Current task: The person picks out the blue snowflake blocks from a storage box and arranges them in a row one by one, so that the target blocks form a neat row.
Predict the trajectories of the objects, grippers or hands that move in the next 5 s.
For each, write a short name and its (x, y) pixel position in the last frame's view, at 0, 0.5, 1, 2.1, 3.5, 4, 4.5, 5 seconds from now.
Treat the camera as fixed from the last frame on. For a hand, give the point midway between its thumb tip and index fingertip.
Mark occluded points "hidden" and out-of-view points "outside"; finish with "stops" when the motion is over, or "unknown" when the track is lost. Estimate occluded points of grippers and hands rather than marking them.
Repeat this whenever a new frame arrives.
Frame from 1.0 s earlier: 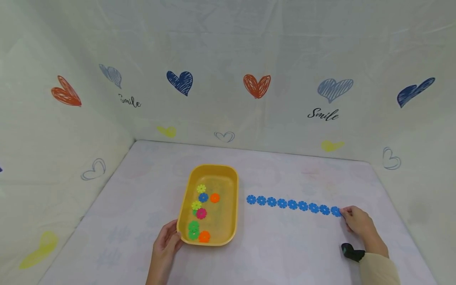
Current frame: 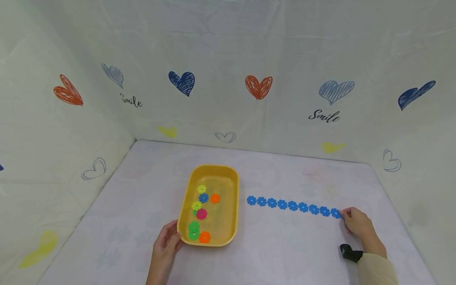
right hand: (344, 217) (346, 214) (329, 201) (238, 192) (199, 199) stops

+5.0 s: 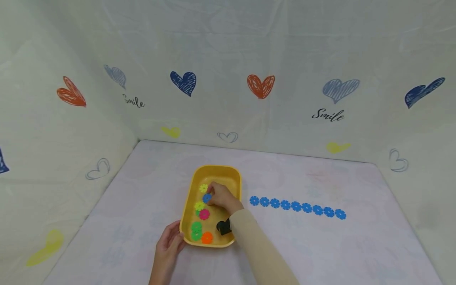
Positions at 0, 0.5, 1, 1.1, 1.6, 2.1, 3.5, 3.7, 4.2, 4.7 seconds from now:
blue snowflake block: (207, 198) (208, 199) (208, 199) (208, 199) (207, 200) (216, 197) (288, 207) (300, 208) (321, 211) (342, 216)
right hand: (204, 201) (205, 200) (206, 200) (206, 200) (207, 200) (218, 197) (293, 208) (305, 210) (328, 216) (350, 219)

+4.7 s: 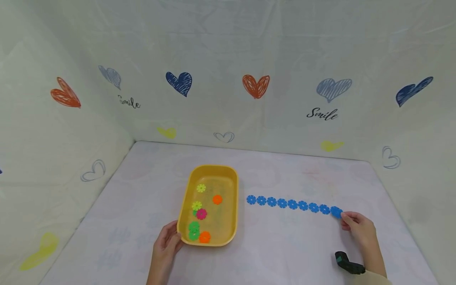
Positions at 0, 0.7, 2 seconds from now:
blue snowflake block: (337, 213) (348, 214) (347, 212)
right hand: (345, 216) (357, 217) (354, 215)

